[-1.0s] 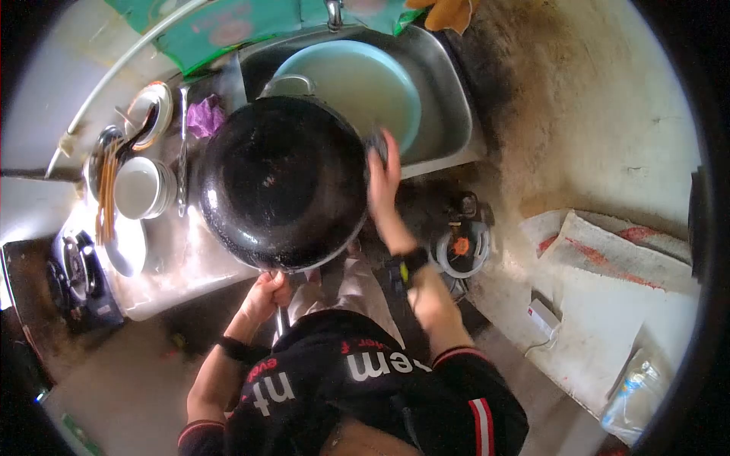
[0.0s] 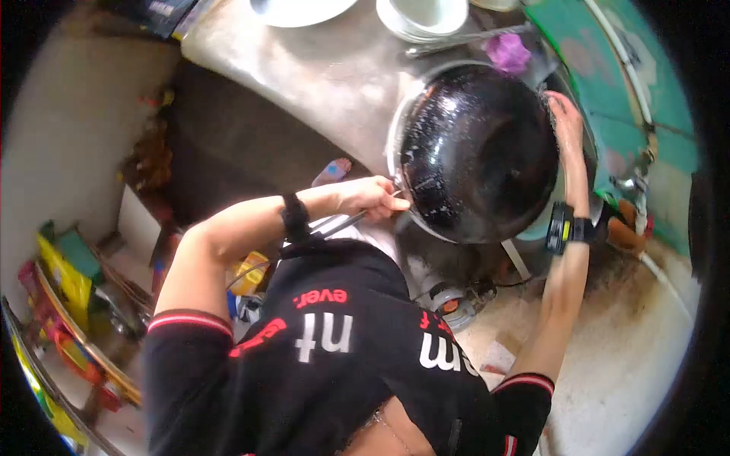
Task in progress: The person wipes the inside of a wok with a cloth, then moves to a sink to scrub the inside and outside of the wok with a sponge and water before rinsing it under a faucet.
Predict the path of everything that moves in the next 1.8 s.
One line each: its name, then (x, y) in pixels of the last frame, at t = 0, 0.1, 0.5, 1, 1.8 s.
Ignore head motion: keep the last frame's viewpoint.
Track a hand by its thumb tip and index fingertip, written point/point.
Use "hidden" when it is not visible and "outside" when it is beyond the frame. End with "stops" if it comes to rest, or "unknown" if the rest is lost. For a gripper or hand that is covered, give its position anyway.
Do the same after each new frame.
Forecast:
black wok: (477, 154) (476, 153) (471, 164) (472, 171) (483, 177)
gray steel wool scrubber: (549, 105) (518, 83) hidden hidden hidden
right hand: (548, 96)/(544, 91) (518, 84)/(519, 72) (478, 69)/(477, 64) (485, 75)/(485, 77) (451, 99)/(458, 99)

